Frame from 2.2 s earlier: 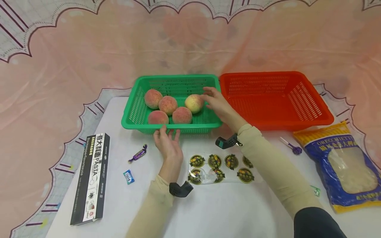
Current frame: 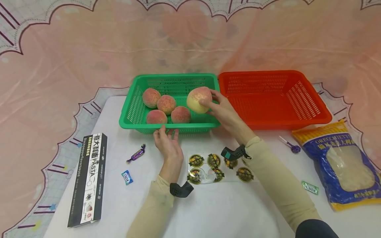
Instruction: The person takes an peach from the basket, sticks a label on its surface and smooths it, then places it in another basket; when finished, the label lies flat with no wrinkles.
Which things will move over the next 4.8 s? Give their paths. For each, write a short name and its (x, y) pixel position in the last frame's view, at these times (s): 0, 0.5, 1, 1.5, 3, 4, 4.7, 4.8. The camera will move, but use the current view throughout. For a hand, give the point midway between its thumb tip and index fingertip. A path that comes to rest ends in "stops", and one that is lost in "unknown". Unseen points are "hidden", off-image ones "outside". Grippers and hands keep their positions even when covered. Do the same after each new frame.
yellow-pink peach: (199, 100) (212, 111) (222, 129) (224, 141) stops
round black-and-gold sticker: (249, 160) (249, 160) (249, 160) (249, 160) (249, 160) (240, 154) (225, 151) (226, 150)
left hand: (160, 126) (160, 126) (159, 126) (170, 128) (208, 154) (212, 149) (217, 141) (217, 141)
right hand: (198, 95) (212, 108) (223, 128) (223, 140) (239, 147) (236, 150) (225, 155) (227, 153)

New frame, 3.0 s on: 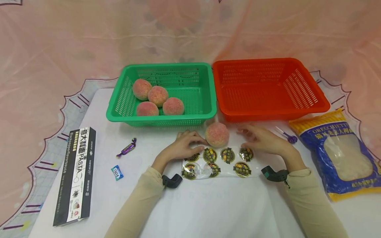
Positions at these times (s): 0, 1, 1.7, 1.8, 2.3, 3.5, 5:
round black-and-gold sticker: (246, 154) (234, 146) (219, 144) (221, 142) stops
left hand: (202, 147) (206, 142) (210, 134) stops
right hand: (234, 139) (231, 142) (220, 148) (221, 146) (220, 142) (221, 144) (223, 142)

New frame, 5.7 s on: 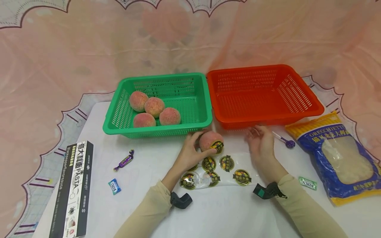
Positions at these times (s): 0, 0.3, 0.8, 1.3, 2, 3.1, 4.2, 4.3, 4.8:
yellow-pink peach: (211, 142) (215, 145) (227, 123) (227, 91) (231, 81) (230, 92) stops
round black-and-gold sticker: (217, 147) (222, 150) (234, 127) (234, 91) (239, 78) (236, 91) stops
left hand: (208, 140) (212, 142) (222, 119) (222, 85) (227, 76) (225, 87) (227, 91) (226, 101) (212, 132)
right hand: (252, 124) (275, 116) (286, 113) (287, 113) (286, 114) (285, 113) (280, 115) stops

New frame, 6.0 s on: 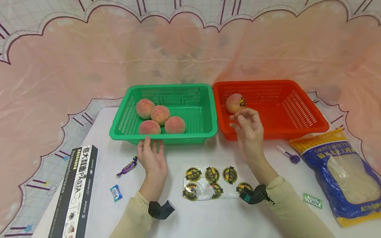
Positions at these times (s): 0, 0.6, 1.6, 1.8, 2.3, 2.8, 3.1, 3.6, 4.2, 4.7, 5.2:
pink peach: (175, 126) (175, 126) (174, 126) (174, 124) (180, 120) (197, 127) (207, 138) (215, 153) (217, 150) stops
left hand: (143, 137) (143, 136) (144, 137) (144, 137) (144, 136) (144, 136) (143, 136) (155, 141) (198, 161) (199, 169) (199, 168)
right hand: (237, 114) (193, 103) (169, 121) (169, 119) (175, 113) (196, 121) (206, 135) (212, 149) (216, 144) (226, 161) (228, 172)

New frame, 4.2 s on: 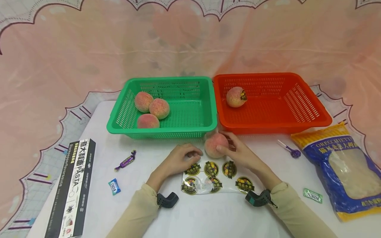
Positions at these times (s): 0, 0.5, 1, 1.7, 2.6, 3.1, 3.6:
round black-and-gold sticker: (229, 169) (229, 169) (229, 170) (221, 157) (221, 151) stops
left hand: (197, 156) (198, 164) (198, 163) (206, 162) (207, 152) (209, 142) (209, 145)
right hand: (215, 139) (225, 157) (227, 167) (225, 156) (223, 150) (221, 143) (221, 145)

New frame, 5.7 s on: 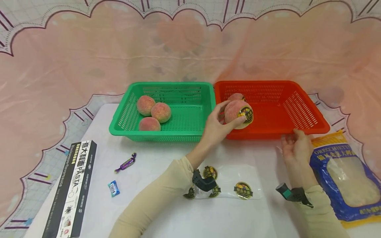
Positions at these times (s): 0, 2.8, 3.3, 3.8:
pink peach: (238, 114) (259, 104) stops
round black-and-gold sticker: (246, 115) (267, 105) stops
left hand: (234, 109) (260, 94) (263, 91) (230, 130)

